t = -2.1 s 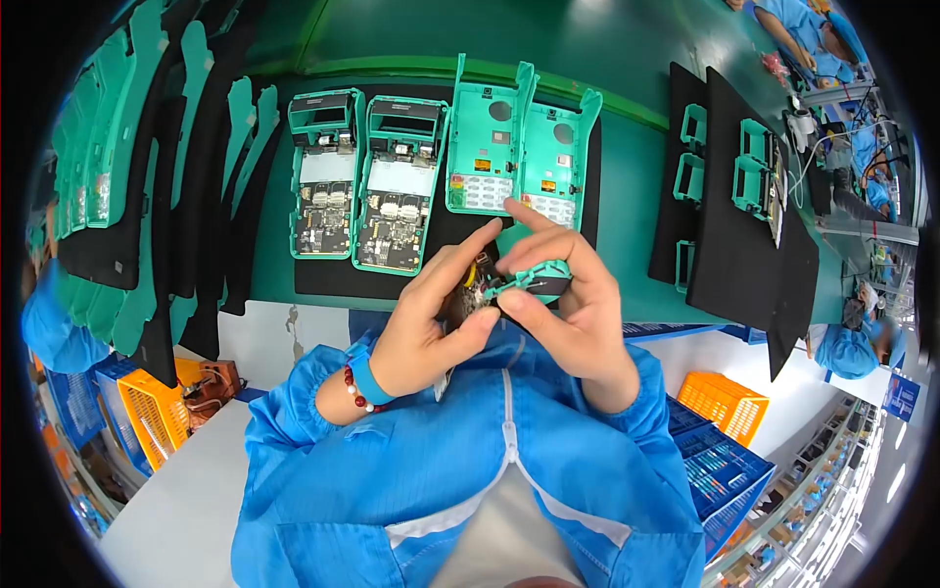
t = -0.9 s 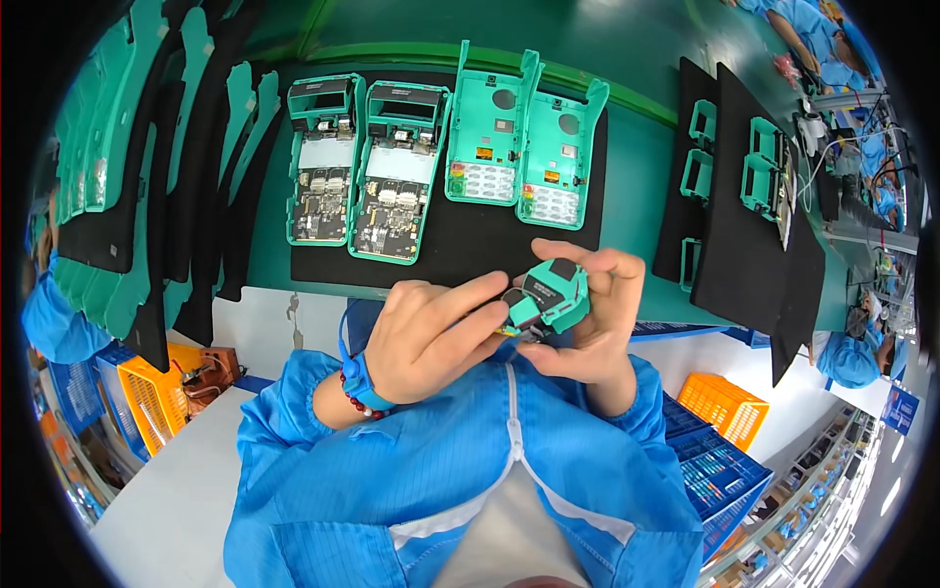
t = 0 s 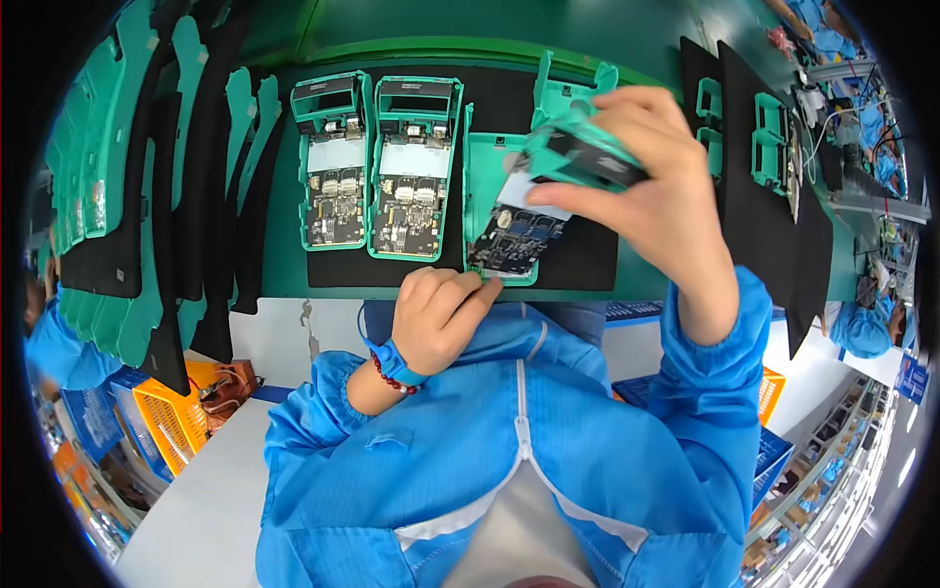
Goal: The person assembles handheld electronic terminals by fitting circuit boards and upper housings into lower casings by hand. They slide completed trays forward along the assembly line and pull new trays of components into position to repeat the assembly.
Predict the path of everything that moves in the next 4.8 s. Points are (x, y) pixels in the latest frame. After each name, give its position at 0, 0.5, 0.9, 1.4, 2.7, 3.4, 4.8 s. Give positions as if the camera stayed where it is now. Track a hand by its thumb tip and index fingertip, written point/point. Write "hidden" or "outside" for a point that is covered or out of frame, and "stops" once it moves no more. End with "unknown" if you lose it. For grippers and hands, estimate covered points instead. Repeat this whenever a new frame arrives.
circuit board with green upper housing: (540, 198) (502, 203) (500, 198) (494, 192) hidden (482, 168) (497, 169)
circuit board with green upper housing: (781, 173) (781, 173) (781, 173) (781, 173) (781, 173) (781, 173) (543, 274)
green casing with keypad: (493, 184) (504, 203) (505, 198) (509, 197) (544, 246) (489, 172) (497, 172)
left hand: (478, 301)/(495, 287) (483, 292)/(508, 259) (490, 286)/(509, 250) (479, 296)/(499, 253) (430, 291)/(447, 246) (473, 272)/(524, 244) (571, 313)/(567, 222)
right hand: (552, 196)/(576, 137) (477, 174)/(508, 118) (488, 125)/(521, 95) (605, 181)/(616, 123) (621, 258)/(647, 188) (773, 256)/(770, 227) (575, 290)/(584, 261)

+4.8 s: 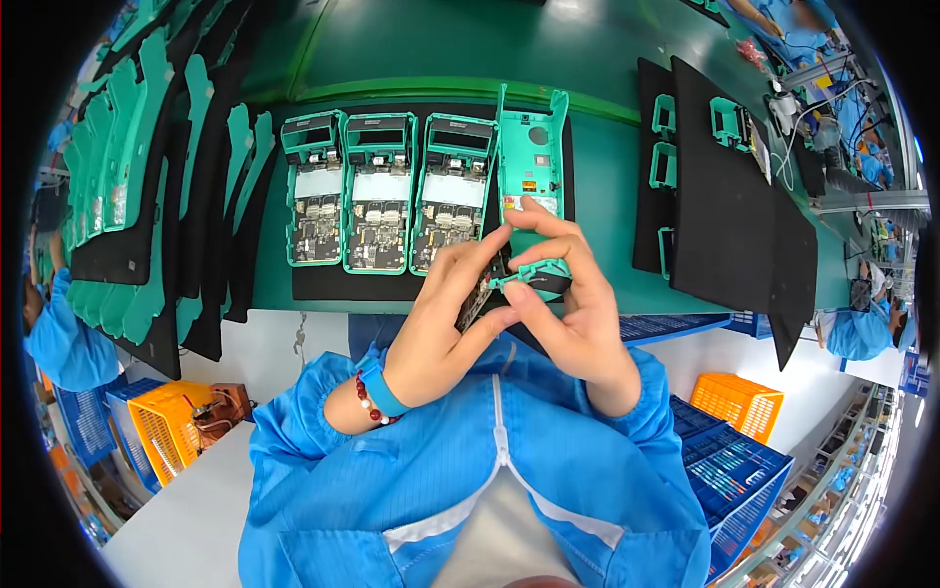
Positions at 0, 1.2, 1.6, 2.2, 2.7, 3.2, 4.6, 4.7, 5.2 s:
circuit board with green upper housing: (496, 287) (506, 306) (507, 316) (633, 275) (564, 216) (536, 222) hidden hidden hidden
green casing with keypad: (532, 162) (532, 162) (532, 162) (533, 163) (529, 217) (533, 224) (493, 286) (488, 288) (484, 271)
left hand: (512, 314)/(502, 231) (514, 340)/(482, 225) (485, 337)/(492, 289) (528, 275)/(531, 228) (490, 307)/(501, 293) (496, 296)/(505, 287) (392, 298)/(445, 284) (389, 299)/(446, 284) (408, 319)/(431, 280)
right hand: (508, 289)/(514, 263) (525, 317)/(540, 274) (511, 346)/(548, 251) (604, 315)/(647, 234) (573, 215)/(607, 158) (533, 209)/(559, 147) (522, 318)/(587, 223) (516, 326)/(589, 230) (555, 285)/(586, 203)

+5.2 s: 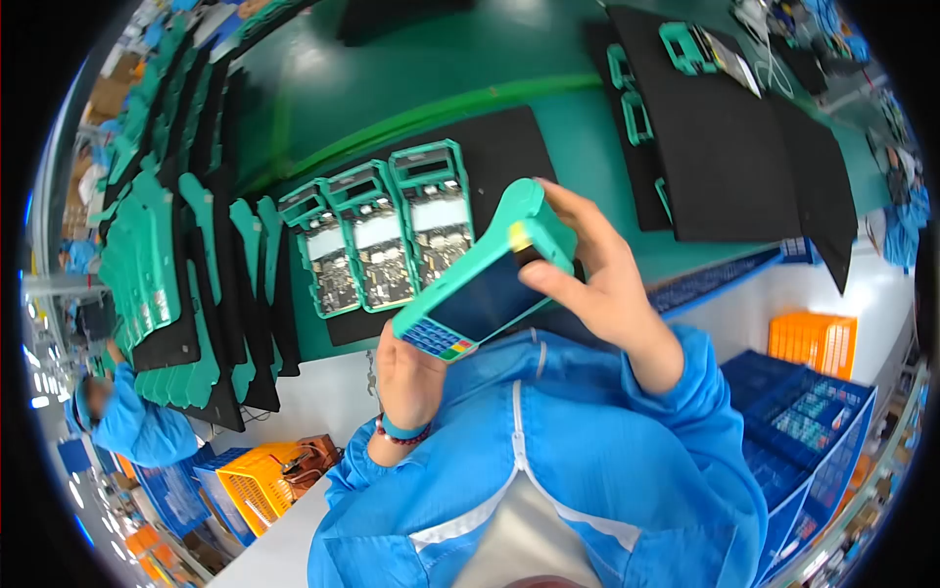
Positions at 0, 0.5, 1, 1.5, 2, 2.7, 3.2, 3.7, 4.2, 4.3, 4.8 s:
circuit board with green upper housing: (438, 216) (438, 216) (470, 244) (401, 143) (331, 57) (278, 75) (283, 70) (281, 66) stops
circuit board with green upper housing: hidden (546, 189) (554, 209) (465, 69) (344, 11) (284, 54) (285, 51) (284, 45) stops
green terminal with fitted board: (325, 247) (323, 243) (361, 287) (333, 275) (331, 153) (291, 132) (285, 127) (259, 128) stops
green terminal with fitted board: (376, 235) (376, 235) (411, 271) (364, 211) (330, 98) (282, 95) (285, 88) (279, 88) stops
green casing with keypad: (438, 219) (438, 219) (469, 248) (401, 146) (331, 56) (279, 74) (283, 69) stops
green casing with keypad: (482, 279) (537, 196) (541, 216) (446, 69) (332, 10) (279, 53) (282, 50) (283, 43) stops
black foam tray: (489, 184) (394, 250) (429, 270) (372, 192) (324, 80) (297, 86) (298, 85) (288, 89) (305, 95) stops
black foam tray: (164, 335) (164, 335) (164, 335) (164, 335) (164, 335) (164, 335) (164, 335) (164, 335) (153, 315) (143, 317) (144, 303)
green casing with keypad: (131, 292) (131, 292) (131, 292) (131, 292) (131, 292) (131, 292) (131, 292) (131, 292) (124, 301) (120, 302) (115, 302)
green casing with keypad: (144, 276) (144, 276) (144, 276) (144, 276) (144, 276) (144, 276) (144, 276) (144, 276) (135, 283) (130, 286) (125, 276)
green casing with keypad: (158, 257) (158, 257) (158, 257) (158, 257) (158, 257) (158, 257) (158, 257) (158, 257) (148, 264) (138, 268) (134, 245)
left hand: (410, 340)/(425, 301) (327, 288)/(286, 266) (316, 300)/(347, 294) (319, 318)/(304, 267) (328, 184)/(309, 167) (301, 123)/(306, 118) (272, 141)/(270, 149) (282, 143)/(264, 160) (350, 317)/(356, 291) (332, 339)/(335, 315) (284, 361)/(278, 329)
right hand: (525, 276)/(539, 187) (551, 218)/(560, 167) (576, 233)/(565, 195) (546, 74)/(494, 69) outside (328, 73)/(336, 64) (347, 70)/(359, 61) (338, 84)/(351, 72) (178, 303)/(194, 280) (159, 312)/(174, 283) (168, 286)/(154, 251)

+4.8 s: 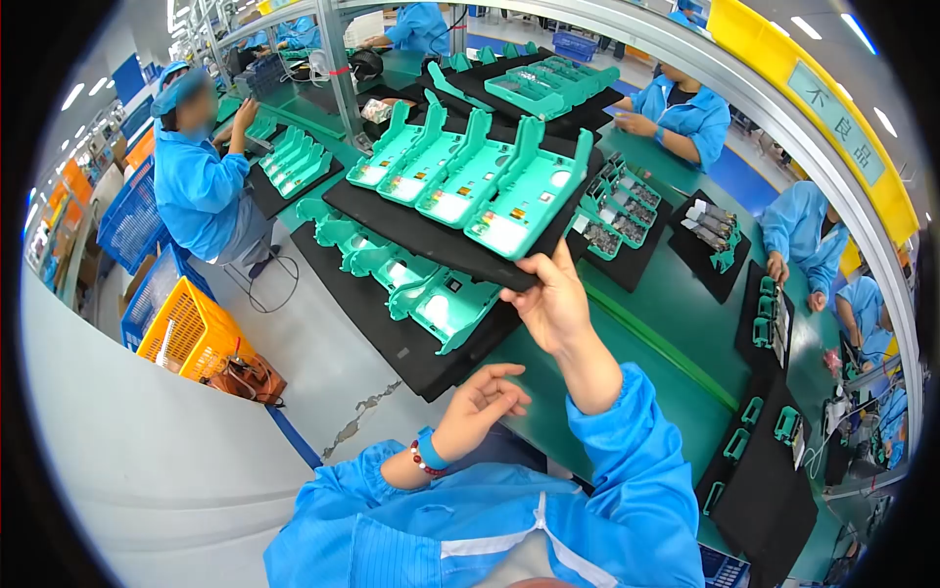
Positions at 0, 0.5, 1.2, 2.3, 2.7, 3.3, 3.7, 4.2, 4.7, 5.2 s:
circuit board with green upper housing: (790, 429) (790, 429) (790, 429) (739, 451) (605, 465) (628, 461) (624, 466) (613, 480) (640, 405) (604, 399)
black foam tray: (458, 213) (595, 293) (613, 441) (620, 434) stops
green casing with keypad: (389, 147) (530, 178) (580, 382) (598, 398) stops
green casing with keypad: (425, 159) (595, 219) (619, 415) (629, 427) stops
green casing with keypad: (467, 173) (654, 275) (653, 439) (653, 448) stops
green casing with keypad: (529, 194) (712, 326) (697, 462) (700, 426) stops
left hand: (513, 398)/(522, 373) (523, 348)/(556, 325) (559, 415)/(571, 382) (581, 405)/(584, 379) (620, 439)/(636, 440) (633, 484)/(654, 425) (612, 488)/(648, 429) (594, 500)/(622, 448) (556, 445)/(568, 439) (559, 445)/(570, 437)
right hand: (525, 262)/(530, 221) (680, 387)/(690, 346) (722, 512)/(721, 506) (727, 464)/(721, 454) (630, 487)/(625, 469) (636, 474)/(655, 449) (624, 492)/(673, 433) (606, 508)/(649, 463) (653, 408)/(676, 386) (611, 392)/(633, 371)

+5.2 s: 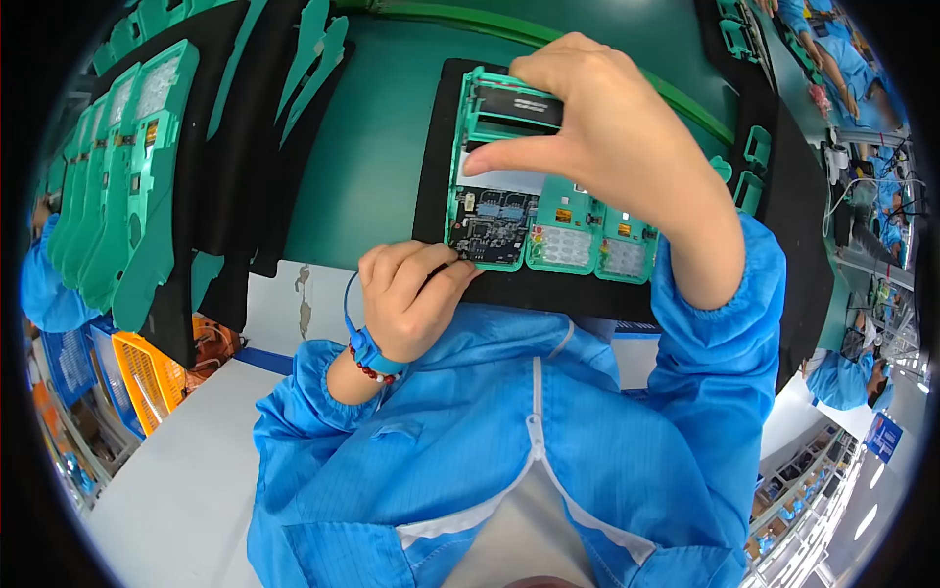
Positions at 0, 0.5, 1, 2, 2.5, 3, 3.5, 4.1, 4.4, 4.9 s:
green casing with keypad: (496, 176) (496, 176) (495, 171) (494, 167) (490, 168) (465, 219) (482, 260) (495, 251) (480, 250) (494, 245)
left hand: (463, 273)/(468, 261) (466, 275)/(493, 238) (504, 278)/(522, 225) (498, 274)/(521, 220) (485, 276)/(507, 224) (335, 272)/(387, 210) (354, 282)/(431, 256) (363, 286)/(431, 254) (363, 275)/(425, 243) (362, 276)/(433, 236)
right hand: (495, 165)/(529, 106) (507, 93)/(530, 45) (544, 131)/(548, 74) (582, 181)/(561, 163) (547, 234)/(537, 213) (516, 267)/(584, 107) (518, 319)/(581, 209) (539, 292)/(574, 191) (520, 321)/(578, 218) (556, 275)/(572, 192)

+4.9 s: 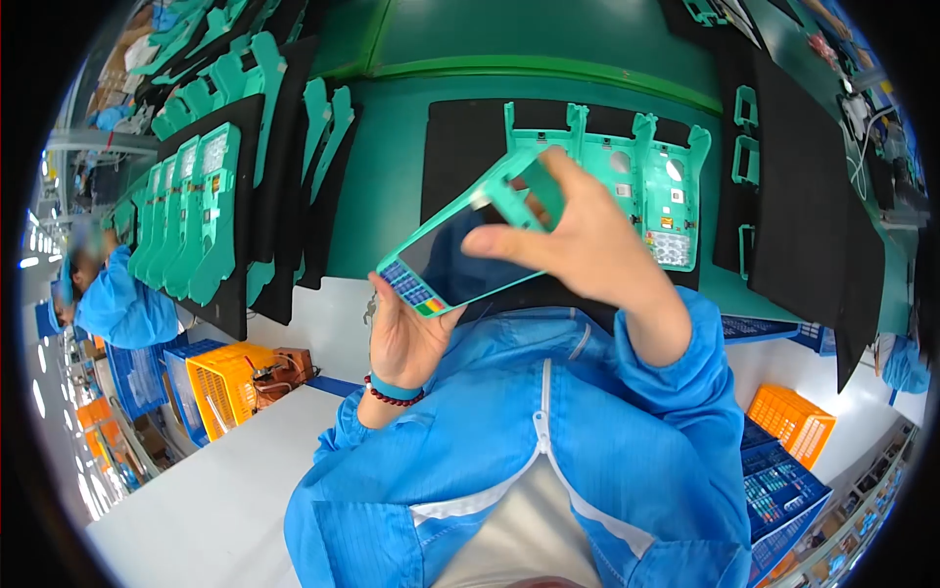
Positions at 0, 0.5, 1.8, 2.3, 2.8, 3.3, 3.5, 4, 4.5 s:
circuit board with green upper housing: hidden hidden (444, 180) (467, 180) (456, 182) stops
circuit board with green upper housing: hidden hidden (816, 249) (799, 251) (592, 268) (594, 287) (599, 296) (585, 307) (607, 352)
green casing with keypad: (467, 243) (422, 191) (443, 184) (467, 184) (456, 185) stops
left hand: (368, 275)/(418, 241) (355, 280)/(377, 248) (478, 262)/(478, 227) (499, 288)/(511, 247) (588, 290)/(578, 228) (580, 318)/(585, 255) (591, 331)/(593, 261) (559, 331)/(577, 272) (575, 397)/(608, 297)
right hand: (469, 244)/(501, 183) (543, 212)/(590, 144) (820, 273)/(799, 281) (798, 272)/(772, 281) (610, 347)/(608, 323) (616, 316)/(625, 282) (625, 310)/(634, 291) (624, 330)/(626, 314) (622, 362)/(626, 312)

